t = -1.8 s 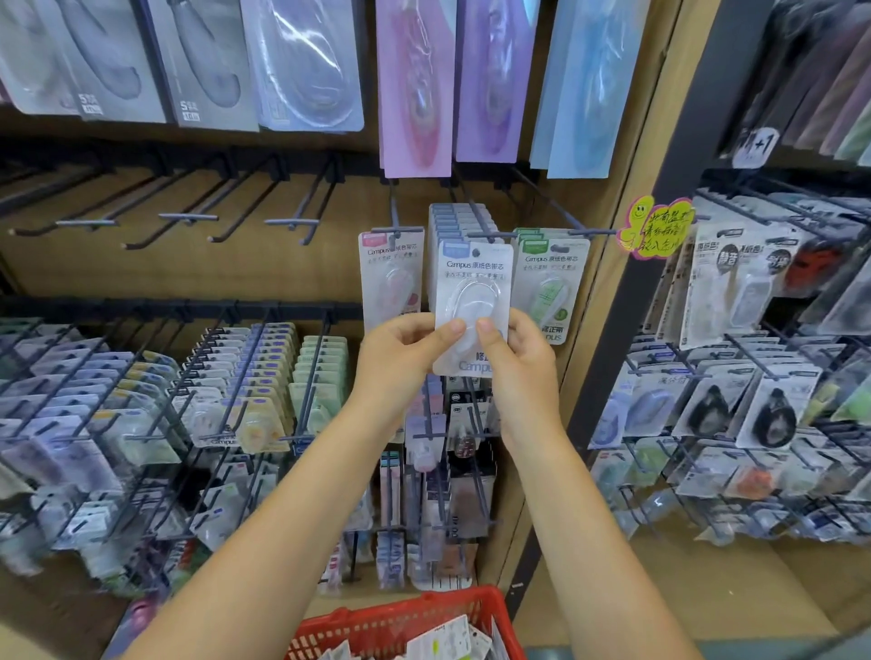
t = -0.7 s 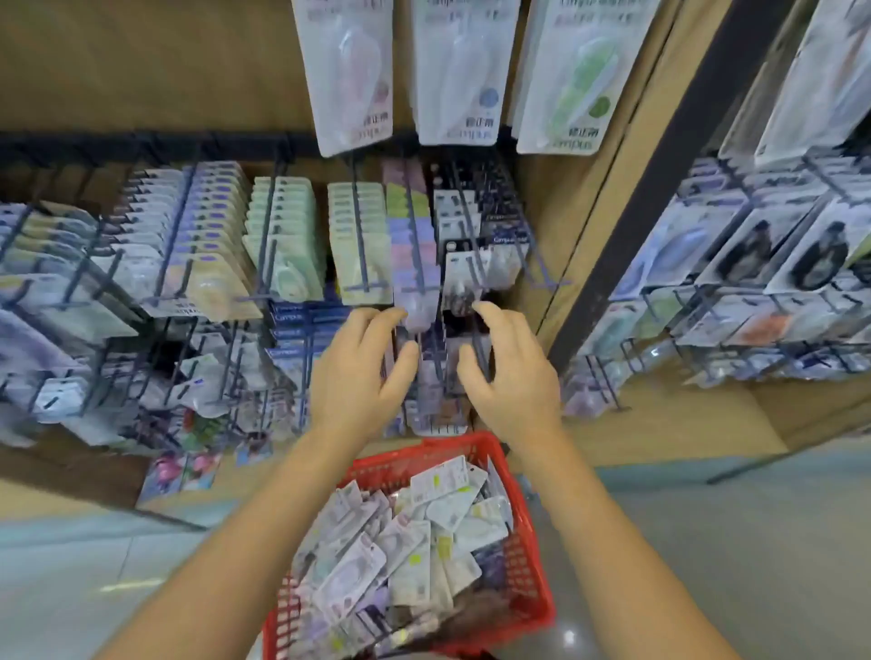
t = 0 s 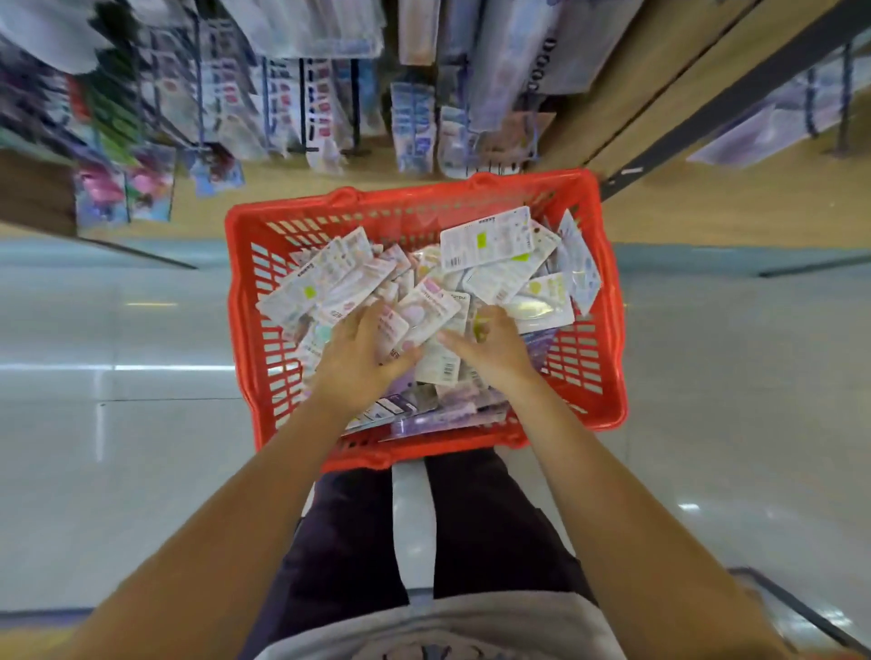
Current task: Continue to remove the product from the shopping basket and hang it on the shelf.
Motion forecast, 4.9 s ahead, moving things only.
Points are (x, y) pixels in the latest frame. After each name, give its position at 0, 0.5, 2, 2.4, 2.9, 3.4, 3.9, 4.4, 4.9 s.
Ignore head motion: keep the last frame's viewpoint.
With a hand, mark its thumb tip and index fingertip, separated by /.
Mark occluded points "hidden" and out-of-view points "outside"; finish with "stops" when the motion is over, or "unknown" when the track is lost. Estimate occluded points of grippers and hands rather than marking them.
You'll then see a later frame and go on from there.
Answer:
green Campus correction tape pack: hidden hidden (396, 203) outside outside hidden hidden hidden hidden
pink Campus correction tape pack: (423, 313) (423, 305) (207, 178) outside hidden hidden hidden hidden hidden
pink Campus correction tape pack: (386, 328) (383, 322) outside (118, 251) hidden hidden hidden hidden hidden
left hand: (420, 345)/(382, 302) (392, 339)/(393, 309) (220, 171)/(166, 42) outside unknown
right hand: (437, 335)/(474, 312) (405, 322)/(418, 314) (282, 219)/(278, 170) outside unknown

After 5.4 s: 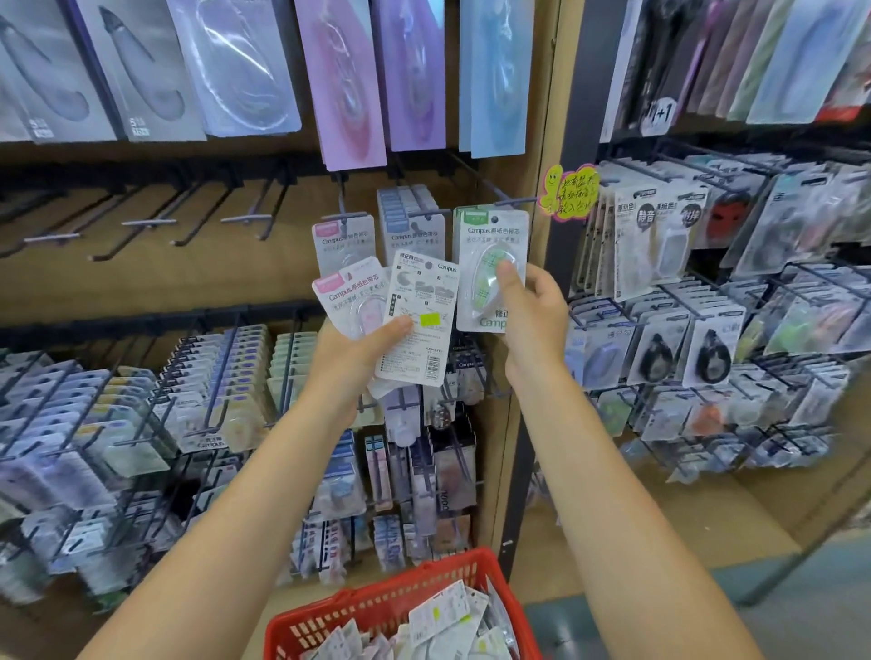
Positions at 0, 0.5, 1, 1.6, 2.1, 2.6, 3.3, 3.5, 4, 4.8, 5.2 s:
green Campus correction tape pack: (418, 318) (424, 314) (425, 325) (412, 330) (339, 347) (383, 324) (496, 273) (493, 270) (485, 259) stops
pink Campus correction tape pack: (355, 305) (363, 301) (367, 313) (338, 360) (282, 369) (315, 349) (404, 313) (408, 312) (412, 313) (355, 315) (353, 282)
pink Campus correction tape pack: hidden hidden hidden (377, 357) hidden hidden hidden hidden hidden (307, 335) (271, 340)
left hand: (409, 324)/(393, 294) (417, 319)/(400, 291) (414, 332)/(405, 306) (372, 340)/(361, 326) (324, 354)/(319, 325) (338, 346)/(337, 317) (421, 311)/(410, 290) (425, 310)/(412, 291) (429, 313)/(415, 297) (335, 332)/(330, 309) (279, 338)/(273, 317)
right hand: (501, 263)/(498, 269) (493, 282)/(490, 304) (486, 295)/(481, 321) (419, 344)/(423, 320) (352, 359)/(379, 319) (392, 338)/(393, 343) (497, 288)/(496, 291) (492, 285)/(491, 288) (485, 290)/(482, 310) (368, 335)/(366, 335) (362, 307)/(360, 309)

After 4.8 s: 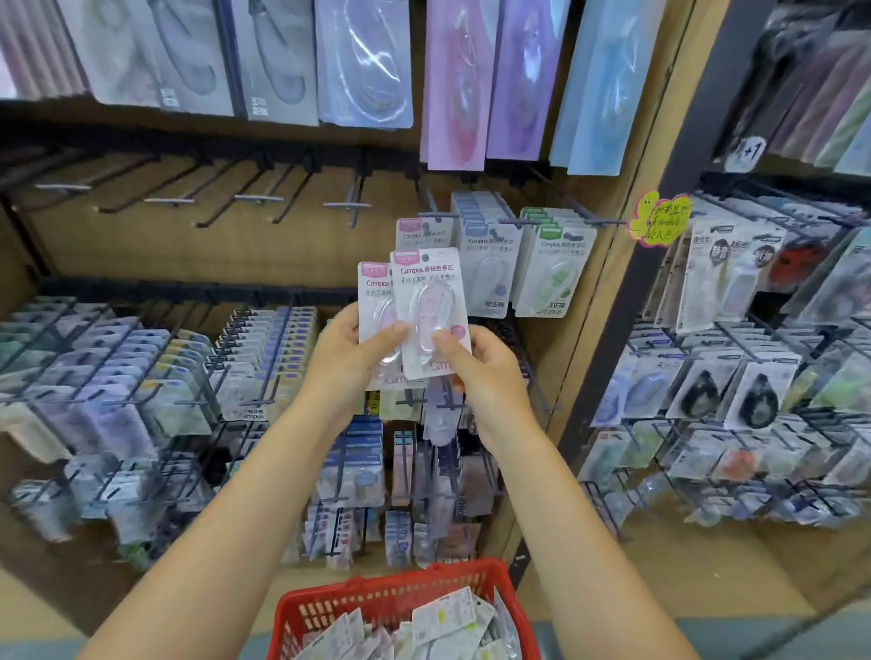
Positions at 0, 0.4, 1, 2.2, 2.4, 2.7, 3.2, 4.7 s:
pink Campus correction tape pack: (431, 312) (430, 278) (424, 264) hidden hidden hidden hidden hidden
pink Campus correction tape pack: (380, 324) (350, 325) (374, 303) (425, 280) (423, 267) (423, 260) hidden hidden
long purple correction tape pack: hidden hidden hidden hidden hidden hidden outside (373, 639)
left hand: (409, 325)/(403, 302) (354, 324)/(351, 302) (374, 303)/(366, 287) (416, 289)/(395, 249) (413, 279)/(402, 230) (410, 275)/(397, 233) (370, 565)/(358, 548) outside
right hand: (439, 332)/(436, 332) (433, 304)/(430, 306) (446, 311)/(453, 318) (438, 286)/(453, 255) (433, 276)/(442, 237) (436, 278)/(445, 237) (423, 552)/(436, 523) outside

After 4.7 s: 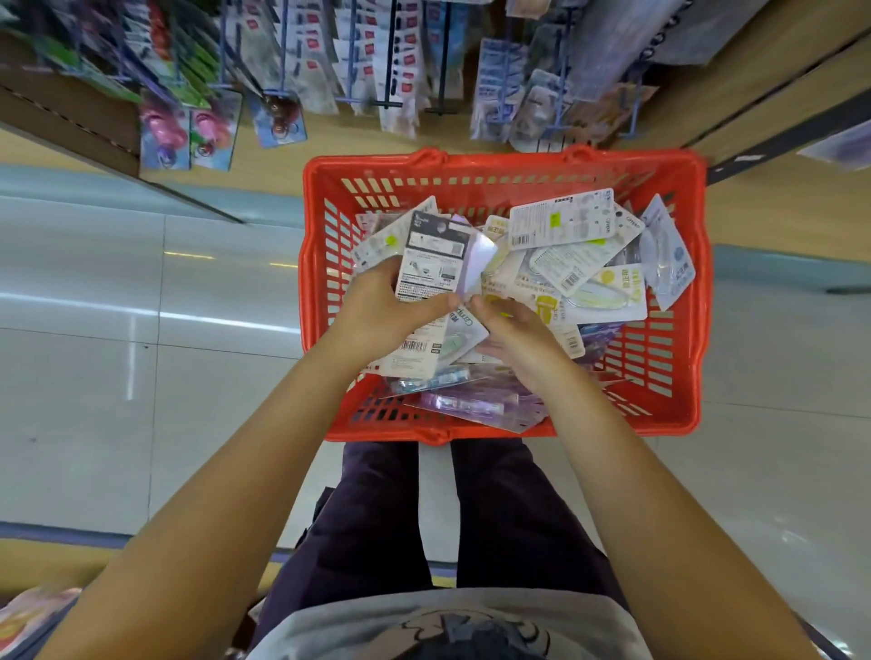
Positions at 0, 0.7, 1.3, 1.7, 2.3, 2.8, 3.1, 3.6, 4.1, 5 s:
green Campus correction tape pack: (463, 333) (463, 333) (463, 333) (461, 322) (469, 350) (470, 373) (570, 457) hidden hidden hidden
long pink correction tape pack: (426, 293) (438, 299) (462, 289) (454, 282) (454, 305) (455, 317) (517, 316) hidden hidden hidden
long purple correction tape pack: (475, 261) hidden hidden hidden hidden (402, 353) (397, 313) hidden hidden hidden
bunch of white correction tape packs: (388, 238) (388, 238) (421, 237) (424, 241) (424, 252) (415, 272) (434, 229) hidden hidden hidden
left hand: (443, 304)/(429, 278) (437, 308)/(412, 276) (449, 300)/(416, 239) (460, 279)/(409, 238) (455, 306)/(423, 261) (462, 290)/(423, 252) (448, 237)/(430, 213) (732, 137)/(497, 30) unknown
right hand: (468, 290)/(480, 300) (458, 338)/(471, 300) (470, 266)/(491, 253) (458, 284)/(464, 279) (465, 285)/(466, 290) (460, 304)/(454, 294) (505, 260)/(509, 258) (836, 23)/outside unknown

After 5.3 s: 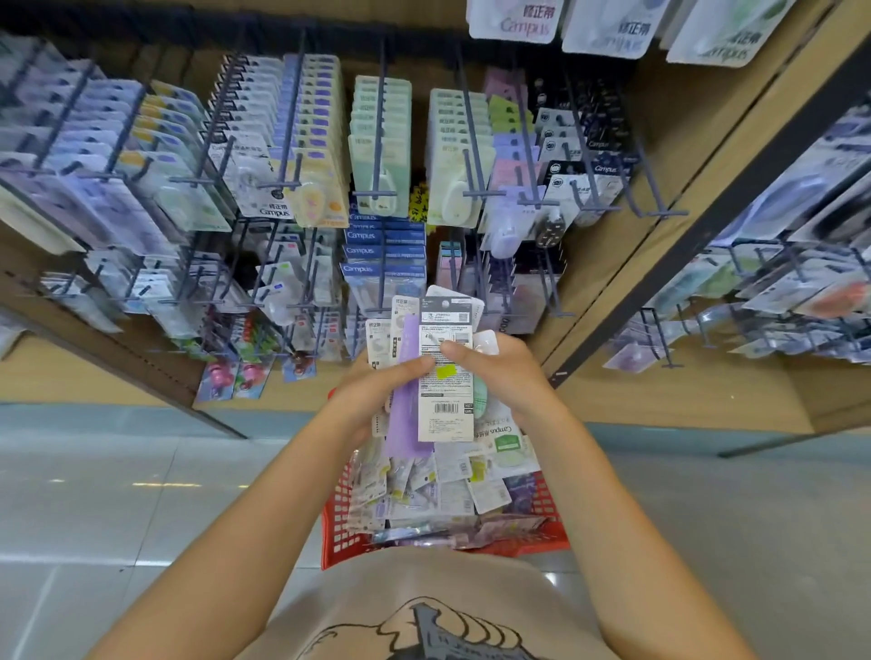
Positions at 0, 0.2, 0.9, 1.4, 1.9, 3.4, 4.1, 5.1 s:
green Campus correction tape pack: (493, 406) (489, 395) (431, 328) (531, 83) (590, 163) outside stops
long pink correction tape pack: (445, 369) (438, 358) (349, 325) (371, 128) (441, 94) (642, 53) (547, 96) (422, 130)
long purple correction tape pack: (406, 392) (401, 399) (328, 388) (342, 229) (406, 206) (544, 157) (467, 161) (369, 158)
bunch of white correction tape packs: (388, 337) (386, 332) (290, 308) (277, 108) (343, 92) (515, 29) (413, 64) (296, 39)
left hand: (440, 368)/(428, 342) (447, 371)/(434, 339) (364, 340)/(352, 310) (391, 162)/(371, 116) (478, 125)/(426, 85) (638, 91)/(594, 35) (525, 114)/(491, 80) (410, 103)/(366, 73)
right hand: (441, 345)/(444, 340) (443, 326)/(443, 328) (445, 303)/(445, 287) (560, 82)/(595, 64) (569, 187)/(625, 130) (718, 37)/(679, 104) (497, 149)/(509, 141) (449, 101)/(442, 73)

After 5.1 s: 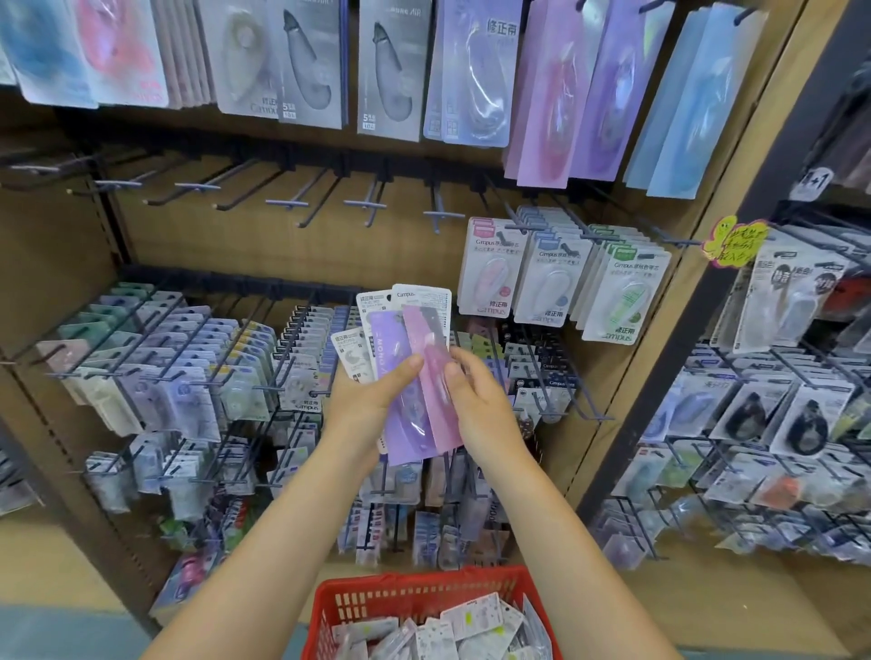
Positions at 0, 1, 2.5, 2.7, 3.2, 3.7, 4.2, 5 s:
long pink correction tape pack: (435, 377) (622, 162) (591, 6) stops
long purple correction tape pack: (401, 386) (486, 210) (485, 162) (499, 162) (603, 136) (650, 88) (641, 69) (641, 69)
bunch of white correction tape packs: (370, 329) (491, 97) (471, 40) (504, 63) (512, 130) (522, 113) (559, 143) (467, 354)
left hand: (429, 363)/(402, 340) (525, 178)/(479, 138) (522, 125)/(488, 108) (525, 138)/(498, 124) (536, 156)/(520, 126) (542, 129)/(519, 100) (565, 165)/(553, 136) (472, 364)/(456, 336)
right hand: (449, 359)/(444, 341) (624, 164)/(607, 186) (473, 190)/(531, 136) (504, 188)/(546, 143) (598, 150)/(630, 145) (652, 85)/(679, 85) (604, 121)/(596, 118) (527, 347)/(497, 341)

